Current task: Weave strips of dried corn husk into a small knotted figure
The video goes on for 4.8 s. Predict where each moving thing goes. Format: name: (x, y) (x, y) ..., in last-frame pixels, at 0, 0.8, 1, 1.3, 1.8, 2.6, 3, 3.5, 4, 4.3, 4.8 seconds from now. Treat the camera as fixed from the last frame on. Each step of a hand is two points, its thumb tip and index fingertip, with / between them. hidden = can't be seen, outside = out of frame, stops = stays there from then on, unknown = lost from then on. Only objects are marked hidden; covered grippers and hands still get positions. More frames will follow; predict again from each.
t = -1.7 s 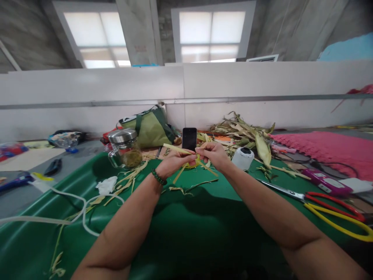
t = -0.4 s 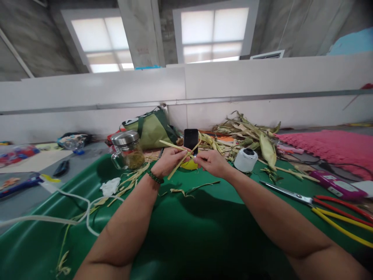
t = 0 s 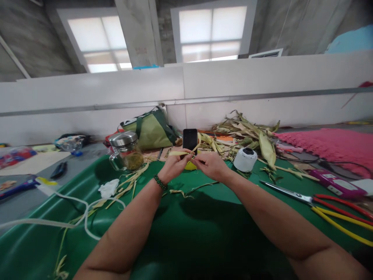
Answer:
woven corn husk strips: (190, 154) (188, 159) (195, 162) (189, 158) (198, 144) (195, 159) (187, 152) (185, 148) (191, 150) stops
left hand: (194, 155)/(194, 156) (200, 167)/(198, 170) unknown
right hand: (192, 160)/(198, 168) (189, 163)/(192, 167) (192, 154)/(197, 162) (204, 147)/(202, 148) (199, 144)/(200, 150) (192, 159)/(194, 161) (194, 155)/(195, 154) (194, 153)/(197, 151) (194, 156)/(195, 156) (196, 154)/(196, 155) (188, 165)/(185, 166)

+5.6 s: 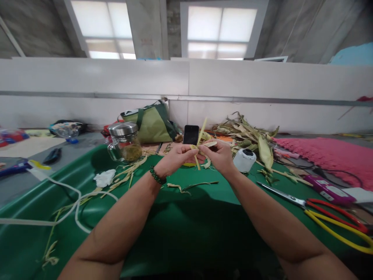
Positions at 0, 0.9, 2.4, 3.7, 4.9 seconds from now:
left hand: (203, 151)/(204, 156) (200, 149)/(197, 149) (201, 151)/(192, 147) (205, 155)/(197, 154) (204, 159)/(197, 152)
right hand: (198, 146)/(200, 150) (196, 152)/(195, 152) (199, 149)/(202, 152) (199, 155)/(202, 154) (199, 159)/(200, 153)

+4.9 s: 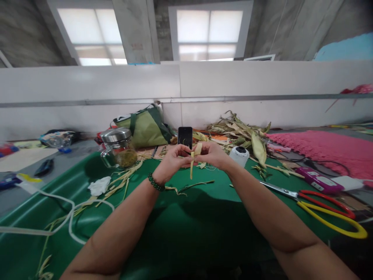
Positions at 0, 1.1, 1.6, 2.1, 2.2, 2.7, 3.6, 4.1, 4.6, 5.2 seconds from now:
woven corn husk strips: (194, 153) (192, 151) (194, 151) (196, 152) (196, 151) (195, 150) (191, 152) (187, 154) (187, 161) (184, 153)
left hand: (197, 159)/(190, 153) (196, 155)/(189, 152) (195, 151)/(187, 154) (197, 151)/(188, 155) (195, 149)/(187, 154) (189, 145)/(182, 150) (191, 155)/(190, 148) (191, 159)/(191, 157) (195, 169)/(191, 172) (195, 158)/(190, 157)
right hand: (192, 160)/(193, 154) (193, 154)/(192, 147) (195, 142)/(198, 147) (199, 141)/(205, 149) (201, 139)/(206, 148) (193, 146)/(199, 148) (186, 158)/(194, 158) (190, 161)/(190, 155) (192, 166)/(194, 167) (188, 160)/(195, 167)

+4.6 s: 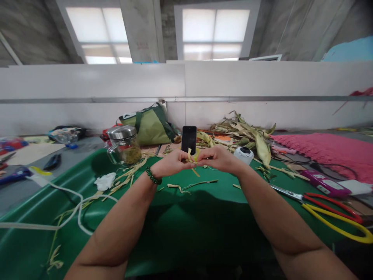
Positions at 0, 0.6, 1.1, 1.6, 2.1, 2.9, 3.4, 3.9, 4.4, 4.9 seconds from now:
woven corn husk strips: (192, 159) (189, 151) (189, 149) (195, 150) (195, 156) (195, 156) (192, 145) (194, 153) (190, 152) (189, 150)
left hand: (200, 168)/(195, 170) (200, 157)/(195, 156) (195, 152)/(194, 147) (202, 155)/(200, 158) (200, 161)/(194, 168) (202, 162)/(196, 156) (196, 148)/(197, 148) (199, 157)/(196, 164) (199, 154)/(191, 159) (194, 151)/(191, 154)
right hand: (197, 164)/(199, 165) (193, 158)/(199, 166) (199, 152)/(204, 160) (195, 149)/(197, 154) (194, 154)/(199, 156) (198, 157)/(198, 157) (192, 149)/(196, 153) (197, 146)/(203, 157) (193, 161)/(200, 167) (194, 160)/(200, 168)

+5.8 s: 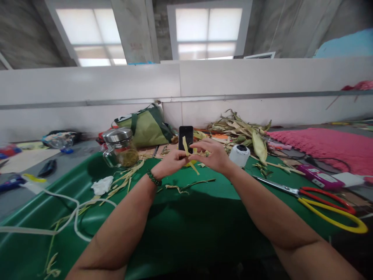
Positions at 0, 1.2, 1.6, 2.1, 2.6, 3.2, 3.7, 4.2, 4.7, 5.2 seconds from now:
woven corn husk strips: (188, 155) (194, 150) (192, 151) (188, 154) (186, 150) (184, 150) (191, 155) (198, 141) (187, 147) (192, 152)
left hand: (193, 159)/(191, 165) (197, 156)/(199, 149) (199, 156)/(197, 157) (198, 157)/(192, 159) (186, 143)/(191, 149) (189, 153)/(188, 155) (198, 162)/(195, 164) (193, 152)/(187, 146) (189, 145)/(193, 150) (200, 156)/(198, 159)
right hand: (190, 153)/(194, 154) (195, 144)/(202, 149) (193, 144)/(201, 154) (192, 157)/(202, 165) (191, 155)/(199, 166) (191, 154)/(196, 161) (190, 148)/(198, 161) (203, 133)/(204, 138) (206, 131)/(203, 139) (193, 146)/(198, 153)

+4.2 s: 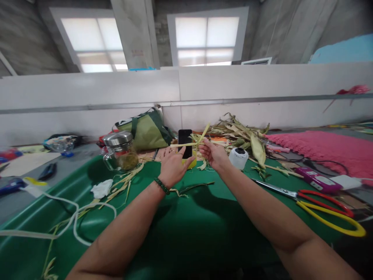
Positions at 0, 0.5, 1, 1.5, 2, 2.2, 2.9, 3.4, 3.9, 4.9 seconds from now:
woven corn husk strips: (196, 145) (185, 151) (191, 156) (192, 158) (190, 164) (187, 156) (188, 154) (185, 151) (189, 156) (188, 153)
left hand: (191, 155)/(185, 149) (187, 149)/(192, 154) (198, 160)/(196, 163) (195, 165)/(189, 173) (194, 165)/(189, 172) (191, 157)/(187, 164) (194, 155)/(195, 155) (191, 154)/(190, 154) (193, 158)/(193, 157) (192, 159)/(191, 156)
right hand: (202, 137)/(202, 142) (203, 135)/(201, 143) (191, 150)/(196, 157) (187, 156)/(195, 159) (187, 156)/(189, 161) (196, 148)/(195, 151) (191, 154)/(190, 156) (187, 160)/(184, 161) (188, 153)/(194, 155) (187, 157)/(187, 160)

